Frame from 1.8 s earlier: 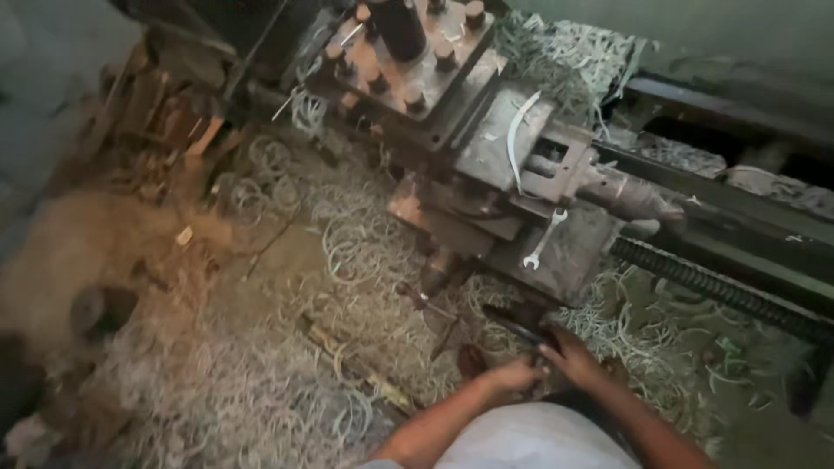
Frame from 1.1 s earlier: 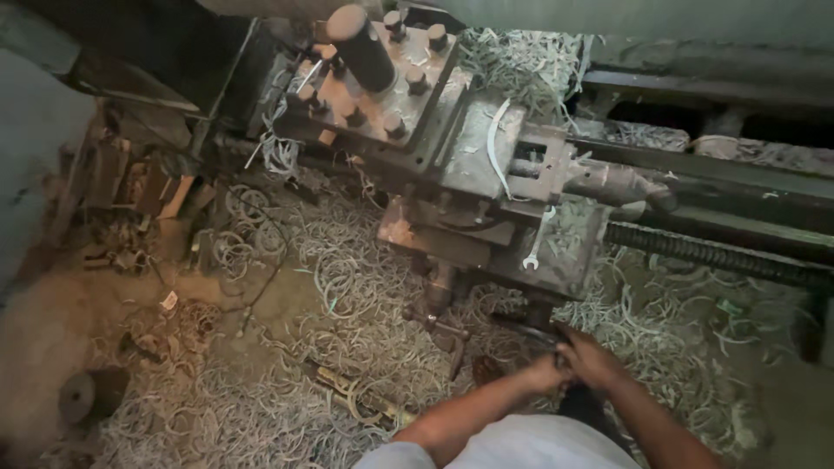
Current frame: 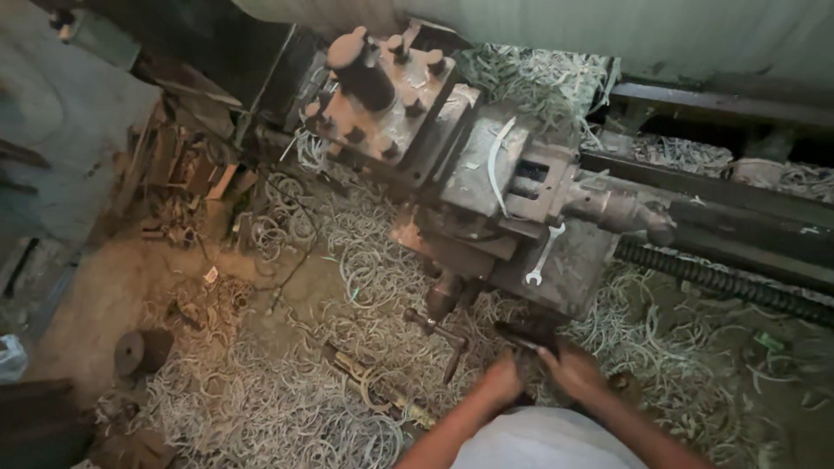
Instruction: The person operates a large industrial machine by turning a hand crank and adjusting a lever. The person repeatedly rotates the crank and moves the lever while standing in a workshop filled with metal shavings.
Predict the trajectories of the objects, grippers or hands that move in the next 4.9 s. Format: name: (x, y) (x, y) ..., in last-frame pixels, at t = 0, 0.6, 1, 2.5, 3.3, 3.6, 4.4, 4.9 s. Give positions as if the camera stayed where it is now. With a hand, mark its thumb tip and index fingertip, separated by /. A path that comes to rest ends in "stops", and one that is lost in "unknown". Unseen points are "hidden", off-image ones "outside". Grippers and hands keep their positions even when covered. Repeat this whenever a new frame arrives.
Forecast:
left hand: (528, 375)/(522, 364) (500, 366)/(495, 355) (493, 359)/(488, 362) (499, 346)/(494, 342) (535, 335)/(517, 335) (526, 332)/(515, 327) (523, 359)/(508, 345) (547, 376)/(542, 358)
right hand: (540, 350)/(557, 342) (537, 357)/(550, 344) (532, 355)/(543, 342) (543, 361)/(560, 345) (544, 361)/(547, 329) (540, 363)/(543, 334) (542, 367)/(541, 342) (528, 373)/(512, 338)

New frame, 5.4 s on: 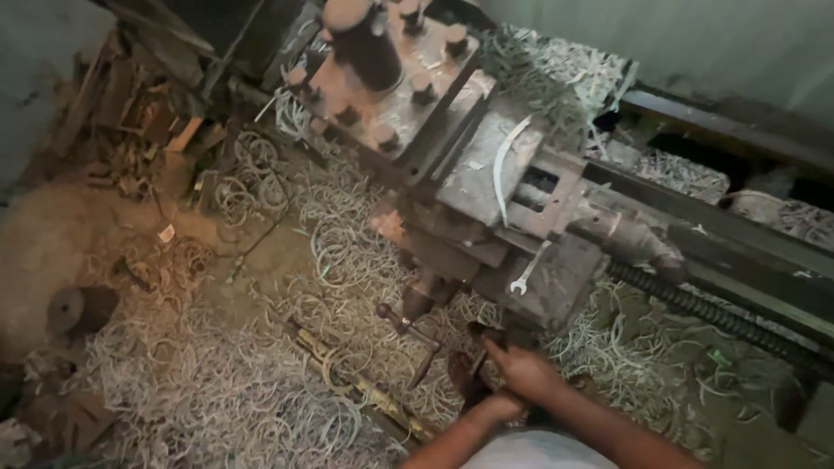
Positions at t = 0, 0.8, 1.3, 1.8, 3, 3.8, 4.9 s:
dark metal lathe handwheel with crank handle: (499, 344) (499, 341) (510, 343) (509, 344) (507, 337) (519, 342) (508, 334)
left hand: (549, 393)/(553, 373) (562, 394)/(555, 376) (528, 359)/(517, 351) (558, 383)/(542, 364) (579, 392)/(581, 364) (584, 405)/(576, 396) unknown
right hand: (505, 369)/(481, 335) (470, 333)/(472, 327) (510, 358)/(490, 330) (532, 370)/(511, 336) (525, 363)/(528, 330) (535, 359)/(552, 335) (516, 348)/(531, 332)

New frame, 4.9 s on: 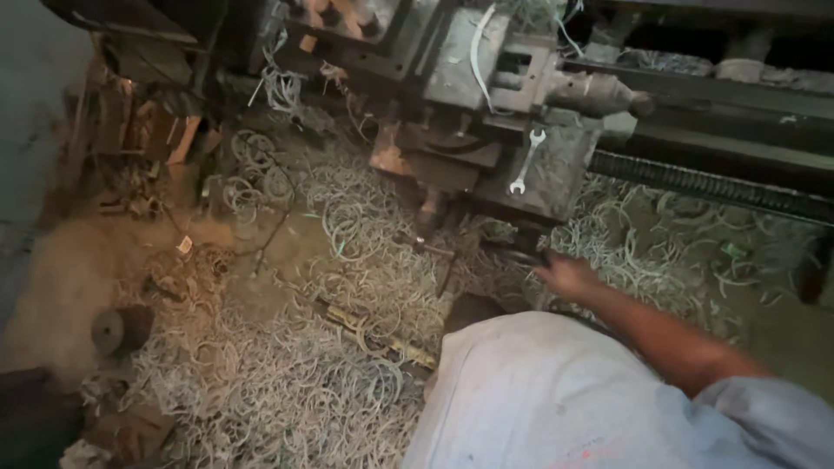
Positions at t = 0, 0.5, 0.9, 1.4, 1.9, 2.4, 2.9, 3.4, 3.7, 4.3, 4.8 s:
right hand: (525, 264)/(538, 250) (510, 261)/(526, 251) (518, 264)/(522, 247) (507, 258)/(508, 242) (498, 255)/(494, 240) (544, 272)/(529, 242) (543, 268)/(524, 240) (547, 271)/(520, 243) (554, 274)/(519, 249) (561, 275)/(542, 241) (560, 277)/(540, 240)

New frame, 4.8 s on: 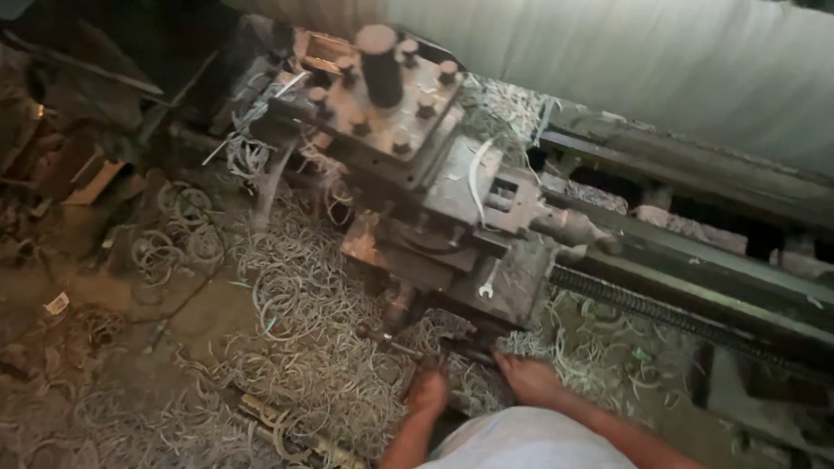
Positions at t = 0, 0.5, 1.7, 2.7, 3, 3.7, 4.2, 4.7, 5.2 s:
dark metal lathe handwheel with crank handle: (474, 354) (471, 357) (471, 365) (465, 373) (462, 367) (465, 363) stops
left hand: (448, 360)/(436, 354) (438, 362)/(432, 366) (429, 368)/(424, 366) (432, 375)/(420, 368) (449, 371)/(440, 373) (464, 381)/(436, 373) (478, 385)/(451, 369) (485, 378)/(466, 369) (496, 378)/(480, 375)
right hand: (508, 381)/(491, 340) (511, 386)/(489, 348) (518, 391)/(482, 375) (497, 396)/(473, 384) (491, 389)/(458, 369) (503, 387)/(475, 367) (500, 383)/(471, 367) (497, 378)/(467, 358) (499, 380)/(463, 358)

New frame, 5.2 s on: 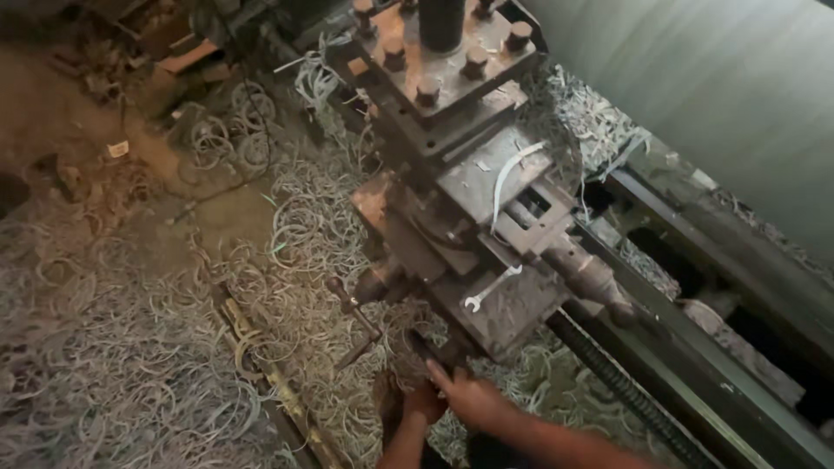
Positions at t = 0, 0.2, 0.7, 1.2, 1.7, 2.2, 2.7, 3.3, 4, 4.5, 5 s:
dark metal lathe handwheel with crank handle: (431, 361) (429, 359) (430, 357) (434, 353) (434, 354) (439, 354) (451, 359) (457, 386) (450, 385) (448, 382) (445, 374)
left hand: (456, 396)/(443, 386) (460, 403)/(448, 387) (466, 416)/(461, 386) (470, 416)/(461, 397) (476, 413)/(460, 401) (486, 414)/(476, 405) (493, 408)/(493, 417) (482, 425)/(464, 443) (471, 413)/(444, 427) (461, 402)/(430, 415) (456, 392)/(423, 394)
right hand: (455, 399)/(430, 360) (441, 388)/(420, 349) (435, 377)/(412, 335) (450, 388)/(428, 344) (454, 397)/(437, 352) (458, 393)/(441, 351) (458, 393)/(469, 359) outside outside outside outside

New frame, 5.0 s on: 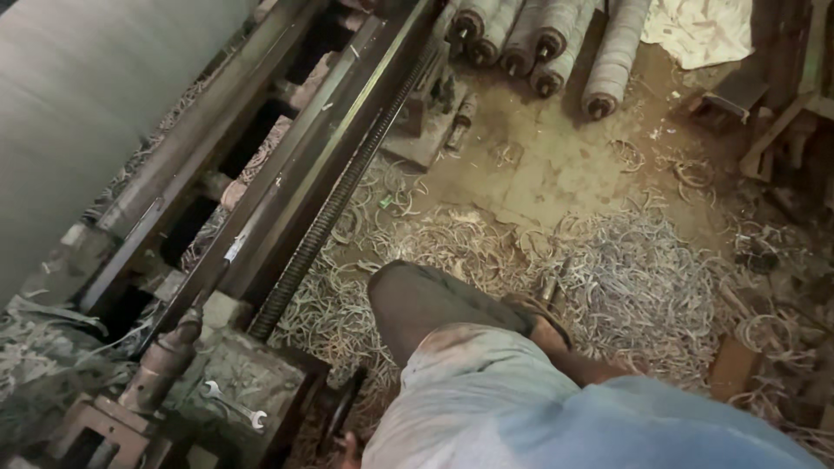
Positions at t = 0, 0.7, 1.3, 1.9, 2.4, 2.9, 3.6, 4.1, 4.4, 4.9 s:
dark metal lathe handwheel with crank handle: (341, 410) (343, 410) (339, 407) (334, 404) (325, 431) (331, 425) stops
left hand: (353, 395)/(368, 423) (334, 401)/(346, 419) (330, 360)/(334, 373) (329, 457)/(326, 464) (336, 459)/outside (333, 457)/outside (330, 462)/outside (331, 465)/(335, 464) (327, 458)/(323, 468) (328, 453)/(324, 463)
right hand: (528, 354)/(541, 346) (484, 324)/(489, 323) (392, 235)/(394, 230) (362, 347)/(338, 353) (346, 411)/(311, 441) (357, 387)/(327, 420) (356, 389)/(329, 419) (356, 381)/(329, 417) stops

